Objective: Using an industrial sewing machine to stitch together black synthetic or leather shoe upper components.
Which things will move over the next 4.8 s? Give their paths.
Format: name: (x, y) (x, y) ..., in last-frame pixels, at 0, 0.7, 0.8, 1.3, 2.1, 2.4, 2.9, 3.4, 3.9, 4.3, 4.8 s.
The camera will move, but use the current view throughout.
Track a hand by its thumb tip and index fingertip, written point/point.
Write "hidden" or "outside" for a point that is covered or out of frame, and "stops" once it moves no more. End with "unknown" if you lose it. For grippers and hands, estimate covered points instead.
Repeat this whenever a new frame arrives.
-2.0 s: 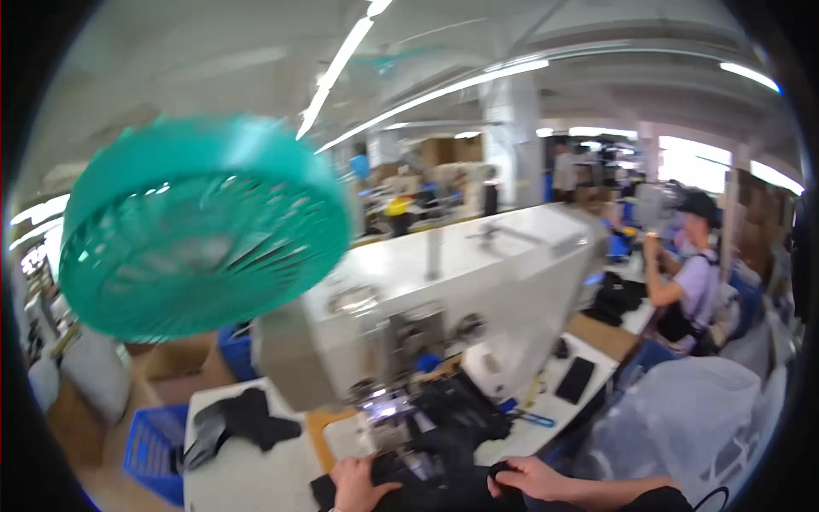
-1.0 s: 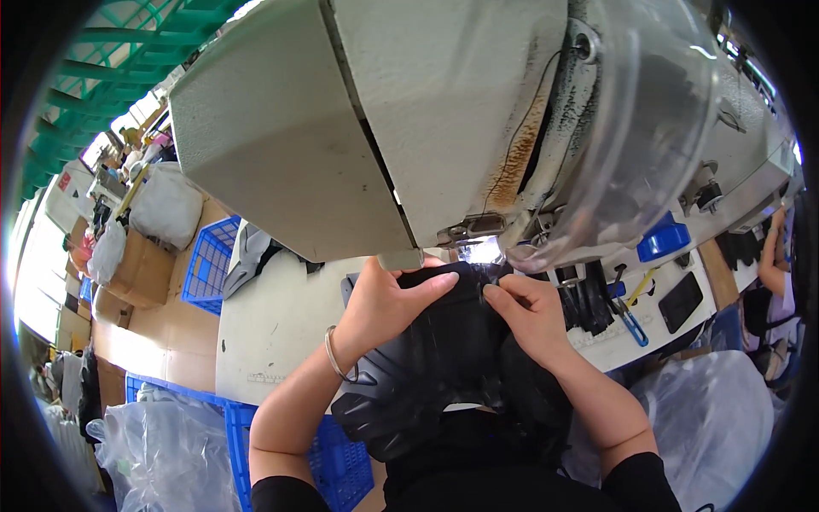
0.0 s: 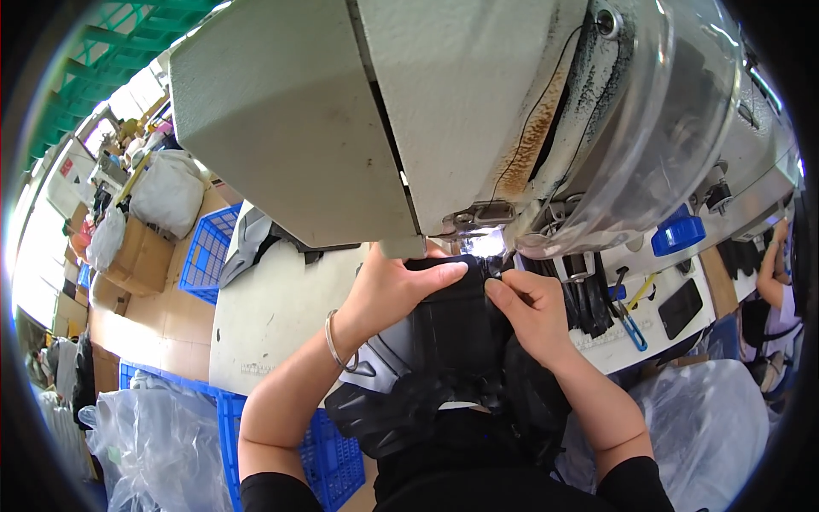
black leather shoe upper: (454, 326) (447, 318) (445, 318) (447, 319) (448, 319) (439, 319) (445, 318) (447, 318) (446, 311) (473, 313) (473, 328)
left hand: (461, 268)/(437, 257) (457, 252)/(449, 235) (457, 254)/(449, 237) (459, 254)/(457, 243) (457, 260)/(455, 234) (461, 263)/(460, 240) (463, 264)/(469, 228) (462, 268)/(463, 233) (456, 253)/(465, 226) (454, 311)/(448, 252) (449, 312)/(461, 278)
right hand: (487, 283)/(513, 313) (482, 264)/(507, 299) (482, 265)/(507, 298) (482, 269)/(503, 300) (480, 264)/(500, 294) (473, 261)/(493, 255) (481, 289)/(492, 246) (487, 291)/(495, 253) (486, 276)/(489, 251) (492, 274)/(495, 238) (488, 281)/(485, 238)

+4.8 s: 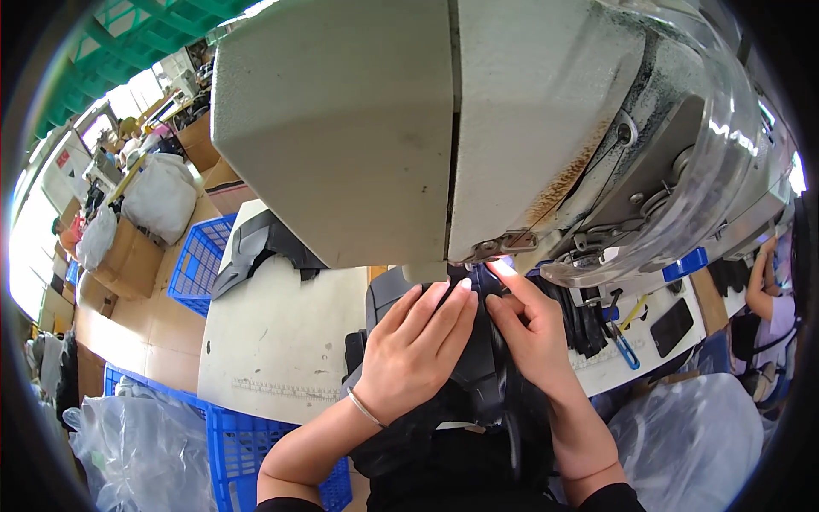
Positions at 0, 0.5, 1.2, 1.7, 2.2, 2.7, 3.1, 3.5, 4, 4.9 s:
black leather shoe upper: (476, 348) (479, 346) (481, 342) (475, 338) (481, 337) (487, 331) (488, 331) (486, 326) (479, 325) (483, 320)
left hand: (453, 332)/(467, 299) (456, 324)/(466, 291) (459, 321)/(469, 297) (446, 316)/(467, 282) (458, 329)/(471, 317) (463, 328)/(471, 315) (462, 330)/(472, 320) (458, 321)/(466, 313) (456, 307)/(466, 300) (459, 329)/(471, 315)
right hand: (491, 302)/(489, 260) (490, 302)/(499, 263) (490, 349)/(487, 367) (489, 335)/(495, 361) (495, 344)/(487, 363) (492, 346)/(488, 366) (490, 348)/(494, 369) (485, 342)/(495, 366) (488, 324)/(486, 349) (491, 322)/(503, 343)

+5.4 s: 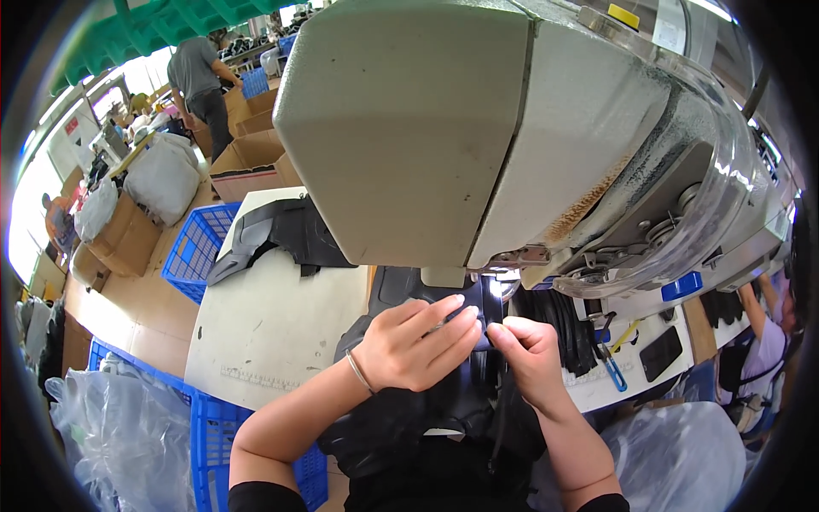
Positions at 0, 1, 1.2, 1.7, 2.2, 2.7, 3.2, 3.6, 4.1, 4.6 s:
black leather shoe upper: (484, 317) (493, 316) (497, 311) (517, 314) stops
left hand: (459, 332)/(470, 321) (453, 304)/(475, 288) (453, 307)/(468, 289) (451, 307)/(474, 291) (453, 310)/(474, 299) (446, 317)/(469, 296) (453, 305)/(472, 291) (452, 316)/(466, 297) (451, 318)/(466, 299) (456, 320)/(473, 300)
right hand: (487, 330)/(493, 348) (551, 341)/(512, 322) (550, 323)/(511, 319) (531, 289)/(520, 286) (500, 317)/(493, 312) (487, 321)/(474, 314) (485, 316)/(476, 307) (487, 320)/(478, 311) (495, 319)/(479, 316) (491, 325)/(478, 318)

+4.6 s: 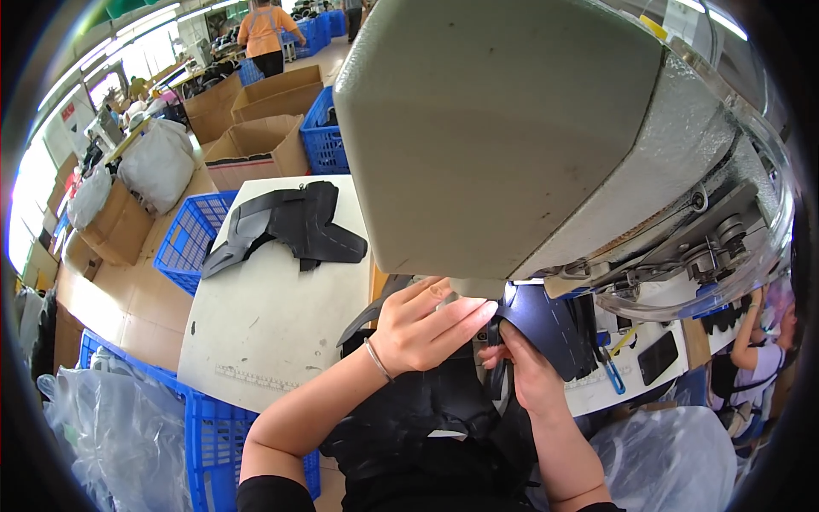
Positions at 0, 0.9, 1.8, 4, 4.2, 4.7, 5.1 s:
black leather shoe upper: (525, 323) (531, 318) (527, 334) (519, 344) (522, 342) (507, 346) (505, 347)
left hand: (467, 324)/(486, 305) (471, 315)/(485, 303) (469, 300)/(477, 289) (476, 308)/(497, 296) (475, 310)/(497, 297) (471, 317)/(494, 299) (476, 312)/(492, 300)
right hand: (499, 329)/(487, 321) (505, 326)/(485, 323) (567, 303)/(561, 314) (538, 297)/(537, 270) (543, 300)/(544, 272) (547, 323)/(549, 301) (551, 316)/(553, 307)

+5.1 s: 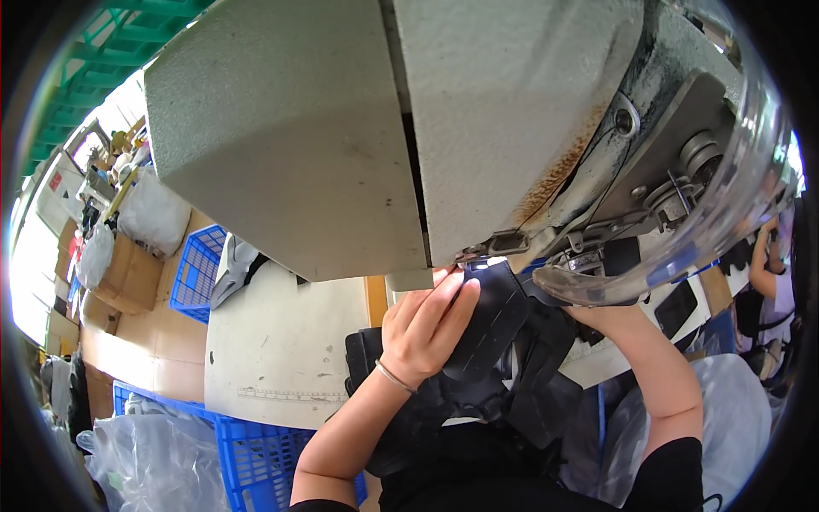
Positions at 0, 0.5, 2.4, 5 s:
black leather shoe upper: (499, 326) (500, 325) (507, 344) (499, 338)
left hand: (460, 296)/(471, 282) (457, 300)/(470, 276) (472, 338)/(479, 301) (476, 300)/(484, 288)
right hand: (547, 286)/(546, 276) (543, 290)/(545, 260) (480, 407)/(474, 400) (481, 433)/(471, 421)

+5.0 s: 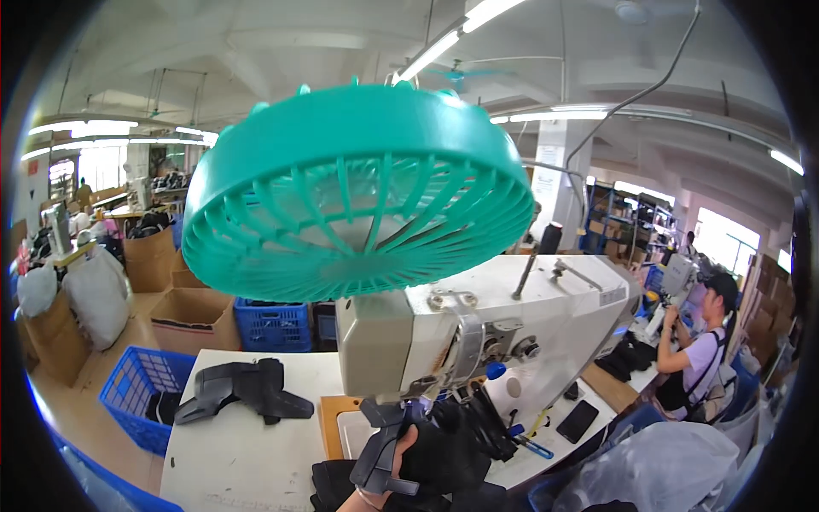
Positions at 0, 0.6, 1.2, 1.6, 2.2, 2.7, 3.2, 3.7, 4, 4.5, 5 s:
black leather shoe upper: (429, 451) (436, 455) (429, 455) (420, 456) stops
left hand: (411, 425)/(414, 423) (409, 415)/(419, 415) (411, 422)/(410, 417) (417, 427)/(406, 430) (393, 436)/(404, 413) (390, 431)/(397, 419) (393, 429)/(399, 414) (394, 427)/(400, 411) (396, 428)/(404, 415) stops
right hand: outside outside (494, 458)/(482, 456) (416, 423)/(431, 433) (420, 425)/(420, 423) (418, 426)/(428, 428) (422, 421)/(429, 426) (421, 420)/(431, 423) (425, 416)/(438, 427) (424, 417)/(422, 422) (421, 417)/(431, 425)

